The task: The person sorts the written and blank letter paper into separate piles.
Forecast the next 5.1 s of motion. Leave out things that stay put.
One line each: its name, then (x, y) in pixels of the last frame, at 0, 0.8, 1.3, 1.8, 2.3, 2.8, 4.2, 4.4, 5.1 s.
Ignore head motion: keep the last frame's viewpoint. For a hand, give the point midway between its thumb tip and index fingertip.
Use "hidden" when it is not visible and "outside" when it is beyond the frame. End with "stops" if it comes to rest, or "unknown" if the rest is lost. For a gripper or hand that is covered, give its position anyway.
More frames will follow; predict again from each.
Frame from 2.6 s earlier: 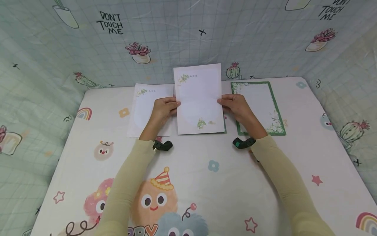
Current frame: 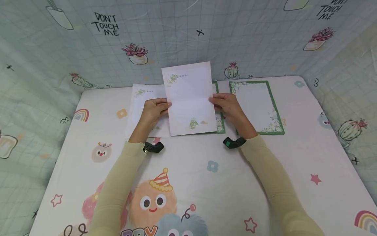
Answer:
white letter paper with small plant motifs: (190, 99) (186, 99) (182, 99) (178, 100) (178, 104) (178, 105) (166, 105) (163, 105) (154, 106)
left hand: (169, 102) (165, 101) (161, 101) (157, 103) (156, 107) (157, 108) (144, 107) (141, 108) (131, 108)
right hand: (209, 97) (206, 97) (202, 98) (197, 99) (197, 103) (197, 107) (185, 107) (181, 107) (172, 106)

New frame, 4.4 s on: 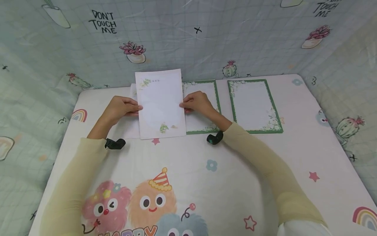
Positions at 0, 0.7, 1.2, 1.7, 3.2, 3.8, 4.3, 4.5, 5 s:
white letter paper with small plant motifs: (161, 104) (152, 105) (149, 106) (146, 108) (148, 108) stops
left hand: (139, 107) (129, 107) (126, 108) (125, 107) (127, 108) (128, 110) (131, 101) (137, 102) (154, 105)
right hand: (180, 106) (171, 105) (167, 107) (164, 109) (166, 106) (166, 106) (172, 101) (182, 99) (206, 97)

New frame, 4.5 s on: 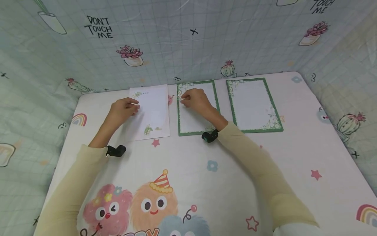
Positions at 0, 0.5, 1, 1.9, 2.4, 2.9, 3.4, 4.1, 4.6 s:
left hand: (136, 105) (152, 107) (163, 107) (173, 108) (177, 108) stops
right hand: (180, 100) (204, 98) (219, 99) (219, 102) stops

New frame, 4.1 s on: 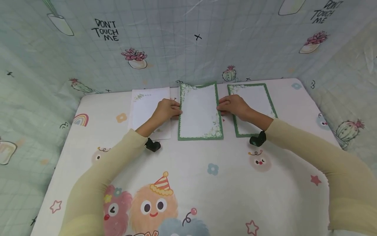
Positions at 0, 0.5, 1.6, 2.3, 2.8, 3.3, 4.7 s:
green-bordered letter paper: (200, 111) (200, 110) (201, 111) (203, 110) (203, 110) (204, 110) (217, 110)
left hand: (180, 109) (179, 110) (181, 110) (182, 109) (182, 111) (181, 111) (195, 111)
right hand: (217, 105) (218, 107) (218, 109) (221, 108) (221, 109) (222, 107) (235, 108)

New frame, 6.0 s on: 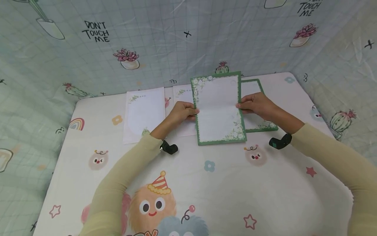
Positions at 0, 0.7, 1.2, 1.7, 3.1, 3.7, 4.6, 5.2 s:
green-bordered letter paper: (218, 109) (228, 105) (239, 102) (246, 102) (248, 103) stops
left hand: (197, 112) (205, 110) (214, 108) (221, 107) (229, 104) (228, 104) (228, 106) (204, 102)
right hand: (237, 106) (248, 100) (258, 96) (265, 95) (264, 98) (266, 99) (266, 102) (262, 97)

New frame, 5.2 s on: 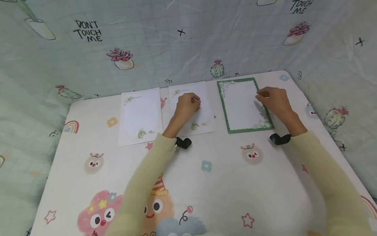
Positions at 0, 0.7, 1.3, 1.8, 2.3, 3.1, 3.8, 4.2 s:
left hand: (199, 101) (173, 103) (167, 108) (169, 108) (171, 107) stops
right hand: (257, 95) (228, 99) (215, 103) (210, 103) stops

